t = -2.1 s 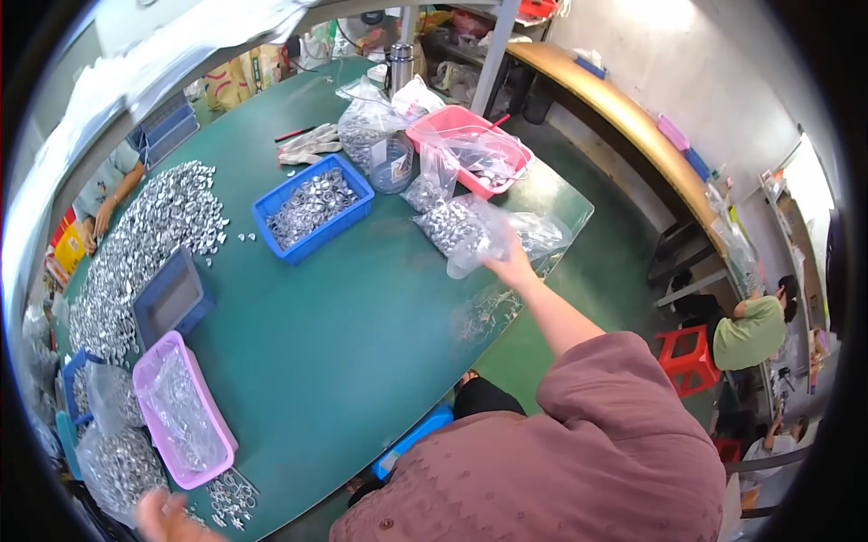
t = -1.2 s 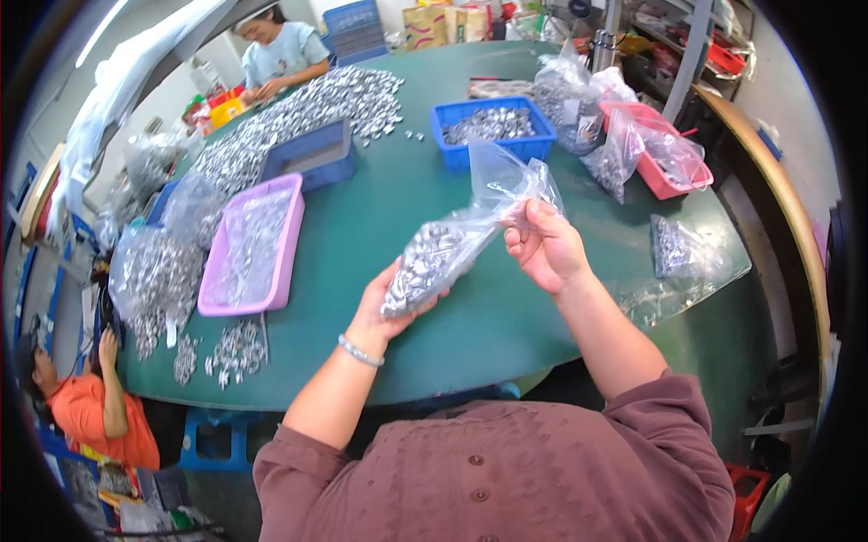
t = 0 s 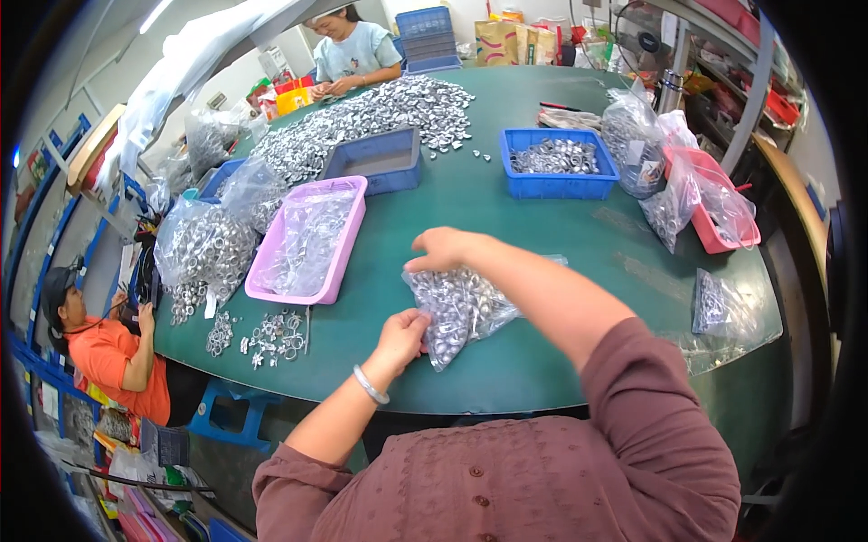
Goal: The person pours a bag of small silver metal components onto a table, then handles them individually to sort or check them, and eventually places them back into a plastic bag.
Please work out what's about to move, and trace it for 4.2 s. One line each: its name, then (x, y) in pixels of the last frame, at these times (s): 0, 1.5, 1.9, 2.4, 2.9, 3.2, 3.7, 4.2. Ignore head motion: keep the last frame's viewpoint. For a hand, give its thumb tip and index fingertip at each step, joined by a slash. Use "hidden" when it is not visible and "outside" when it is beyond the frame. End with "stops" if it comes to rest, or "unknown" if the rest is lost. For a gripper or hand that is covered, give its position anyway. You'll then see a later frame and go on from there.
clear plastic bag: (464, 305) (465, 262) (472, 250) (445, 239) (461, 210) (434, 189) (363, 174) (365, 213)
left hand: (429, 314)/(435, 322) (424, 201)/(422, 204) (423, 183)/(426, 191) (368, 290)/(406, 231) (361, 286)/(398, 269) (400, 288)/(402, 255) (347, 206)/(350, 205) (378, 310)/(368, 281)
right hand: (409, 272)/(419, 249) (525, 155)/(524, 159) (524, 133)/(521, 139) (500, 97)/(496, 103) (530, 74)/(525, 74) (517, 77)/(512, 80) (530, 241)/(530, 233) (527, 363)/(523, 338)

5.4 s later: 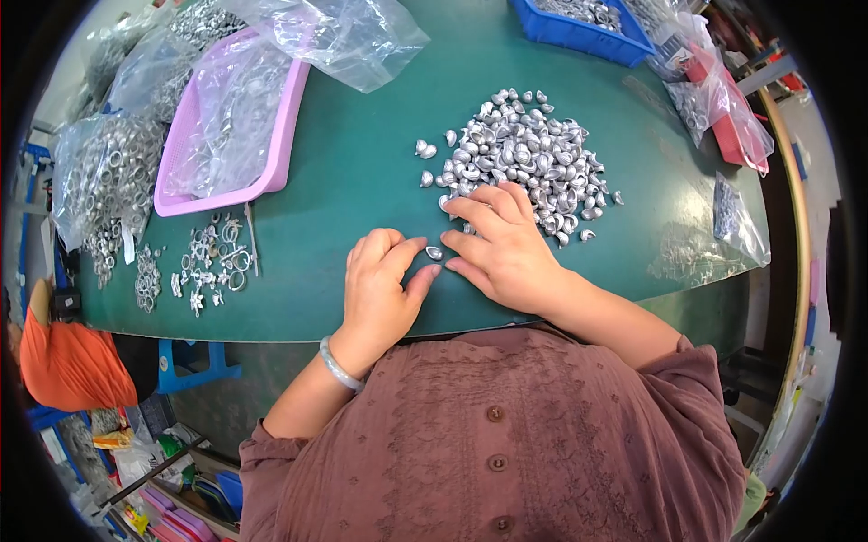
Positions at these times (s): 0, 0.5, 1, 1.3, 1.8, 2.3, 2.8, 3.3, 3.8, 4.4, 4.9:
small silver metal shell: (434, 252) (440, 259) (462, 265) (459, 263) (420, 235) (413, 248) (421, 252) (451, 256) (459, 258) (451, 249) (452, 242)
small silver metal shell: hidden hidden hidden hidden (465, 229) (465, 233) (467, 239) (474, 245) (471, 249) (467, 240) (477, 232)
left hand: (430, 270)/(421, 246) (429, 268)/(426, 257) (455, 275)/(448, 261) (444, 262)/(458, 270) (405, 230)/(424, 246) (404, 240)/(420, 253) (409, 245)/(428, 258) (446, 261)/(450, 251) (460, 265)/(452, 253) (430, 231)/(452, 242) (432, 222)/(454, 235)
right hand: (460, 264)/(455, 242) (454, 262)/(454, 253) (474, 265)/(466, 253) (472, 265)/(460, 248) (486, 249)/(481, 225) (473, 243)/(472, 223) (479, 246)/(476, 234) (486, 254)/(484, 244) (482, 261)/(479, 248) (482, 246)/(477, 239) (484, 242)/(477, 233)

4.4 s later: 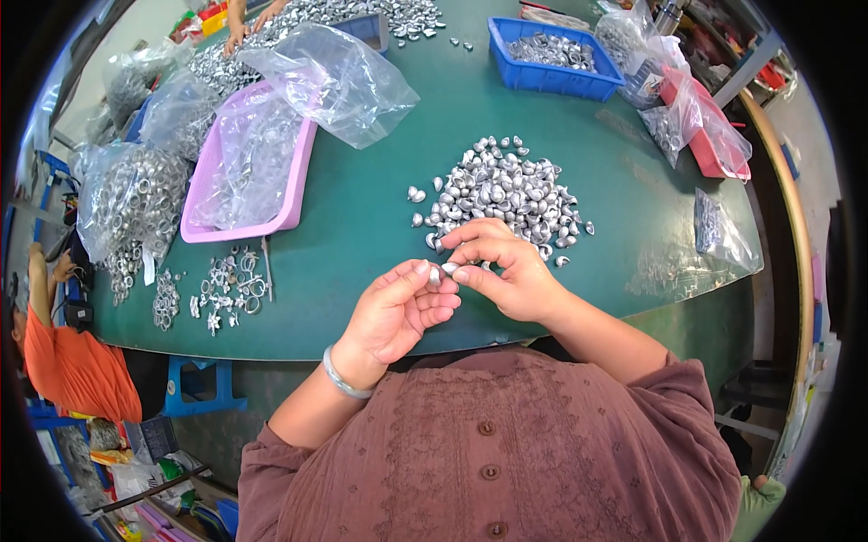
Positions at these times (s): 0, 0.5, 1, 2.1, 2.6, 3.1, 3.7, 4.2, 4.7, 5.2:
small silver metal shell: (434, 275) (435, 269) (441, 274) (446, 274) (441, 276) (438, 280) (437, 295) (430, 296) stops
small silver metal shell: (449, 268) (456, 261) (463, 258) (470, 260) (467, 263) (461, 277) (454, 279) stops
left hand: (418, 261)/(437, 271) (420, 255)/(438, 265) (424, 258)/(453, 273) (428, 260)/(457, 278) (426, 263)/(446, 277) (423, 264)/(444, 273) (431, 270)/(452, 281) (429, 266)/(449, 285) stops
right hand: (462, 273)/(457, 267) (463, 269)/(457, 262) (474, 260)/(463, 259) (483, 257)/(468, 258) (476, 267)/(469, 258) (469, 283)/(465, 269) (464, 284)/(461, 271) (460, 269)/(448, 263) (464, 273)/(449, 266) (463, 280)/(449, 268)

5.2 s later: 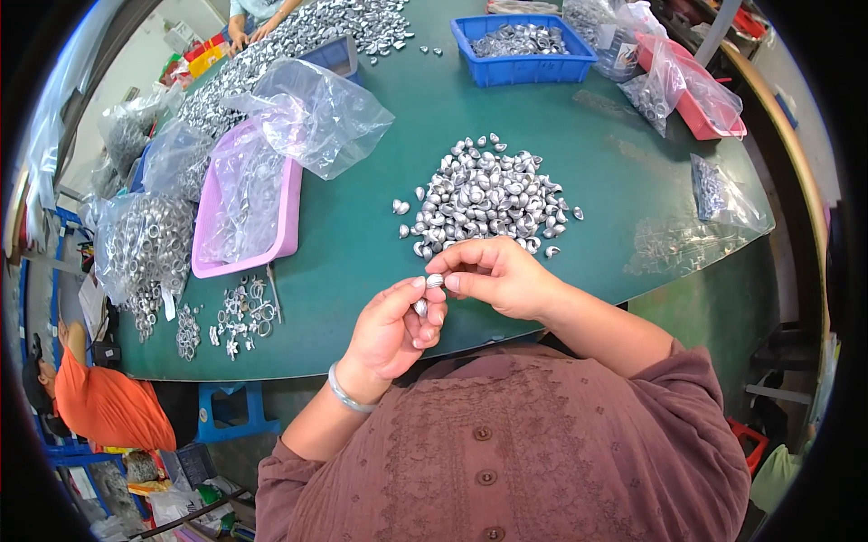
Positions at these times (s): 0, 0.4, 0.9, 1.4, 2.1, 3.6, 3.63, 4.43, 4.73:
small silver metal shell: (434, 280) (438, 284) (437, 286) (431, 289) (474, 286) (474, 286) (474, 286) hidden hidden
small silver metal shell: hidden hidden hidden hidden (424, 251) (433, 265) stops
left hand: (416, 278)/(434, 296) (427, 284)/(443, 299) (434, 292)/(444, 299) (435, 297)/(442, 299) (407, 270)/(427, 273) (418, 253)/(431, 273) (419, 253)/(431, 273) (420, 257)/(425, 274) (431, 261)/(438, 269)
right hand: (447, 284)/(433, 274) (449, 285)/(434, 279) (449, 286)/(432, 281) (444, 288)/(426, 281) (437, 252)/(427, 240) (447, 264)/(443, 267) (448, 264)/(444, 266) (448, 275)/(446, 270) (447, 275)/(449, 270)

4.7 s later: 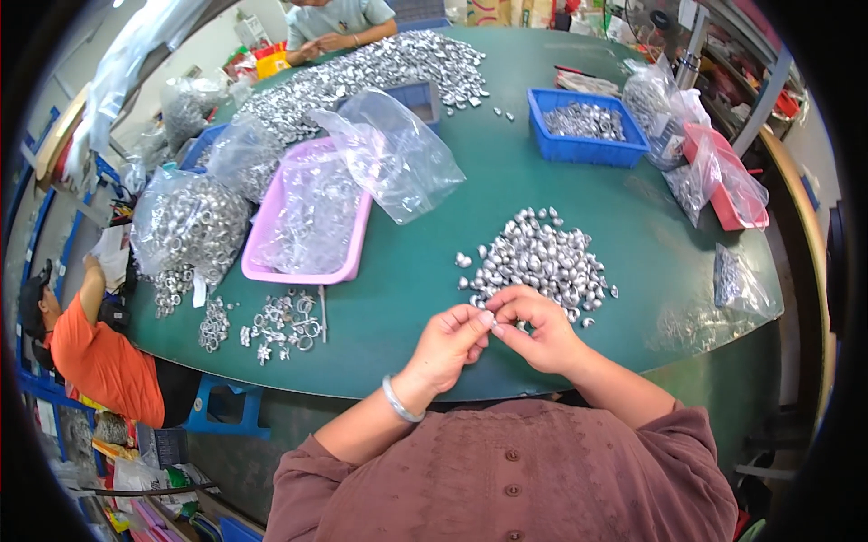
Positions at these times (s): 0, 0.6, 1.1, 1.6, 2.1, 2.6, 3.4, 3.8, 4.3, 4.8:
small silver metal shell: (490, 321) (488, 318) (485, 319) (484, 320) (484, 321) (467, 340) hidden hidden hidden hidden
small silver metal shell: hidden hidden hidden hidden hidden hidden (459, 315) (489, 311) (485, 314) (479, 317)
left hand: (487, 314)/(490, 322) (479, 310)/(482, 322) (453, 307)/(474, 313) (446, 320)/(465, 304) (438, 326)/(460, 292) (455, 331)/(471, 331) (444, 323)/(452, 318) (475, 316)/(479, 311) (474, 312)/(483, 308) (463, 312)/(479, 310)
right hand: (499, 328)/(502, 324) (499, 323)/(494, 322) (497, 322)/(489, 321) (495, 323)/(487, 320) (498, 326)/(492, 322) (490, 324)/(488, 316) (460, 315)/(466, 309) (502, 314)/(493, 309) (501, 311)/(488, 313) (493, 315)/(486, 316)

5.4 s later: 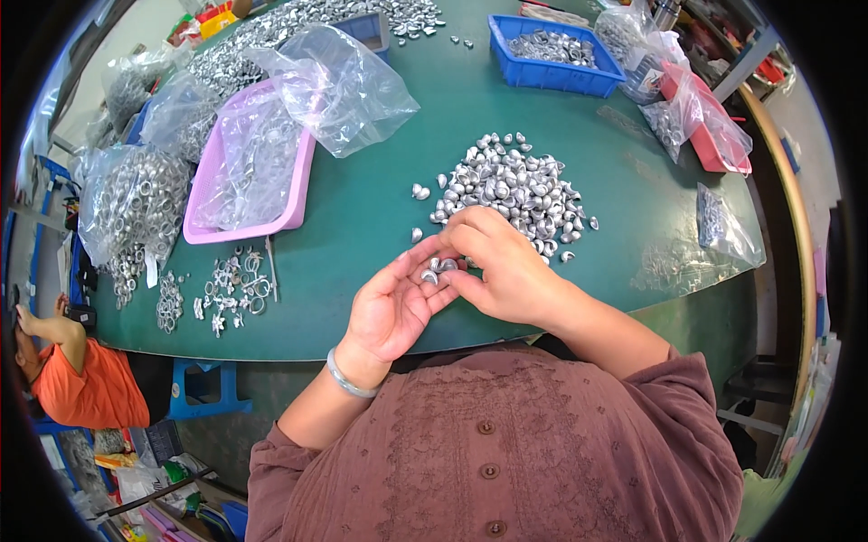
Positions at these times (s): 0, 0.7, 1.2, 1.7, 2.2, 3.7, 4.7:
small silver metal shell: (429, 278) (430, 294) (418, 290) (404, 297) (402, 313) (382, 282) (358, 297)
small silver metal shell: (435, 264) (435, 286) hidden hidden hidden hidden hidden
small silver metal shell: (449, 266) (466, 237) (452, 242) (426, 262) (423, 278) (407, 244) (361, 250)
left hand: (404, 250)/(441, 240) (420, 271)/(443, 268) (413, 262)/(426, 256) (409, 254)/(416, 270) (404, 266)/(422, 285) (383, 244)/(397, 254) (356, 274)/(368, 268)
right hand: (455, 274)/(450, 259) (479, 235)/(457, 229) (466, 239)/(443, 236) (435, 255)/(421, 254) (434, 275)/(414, 271) (421, 251)/(416, 247) (433, 200)/(422, 191)

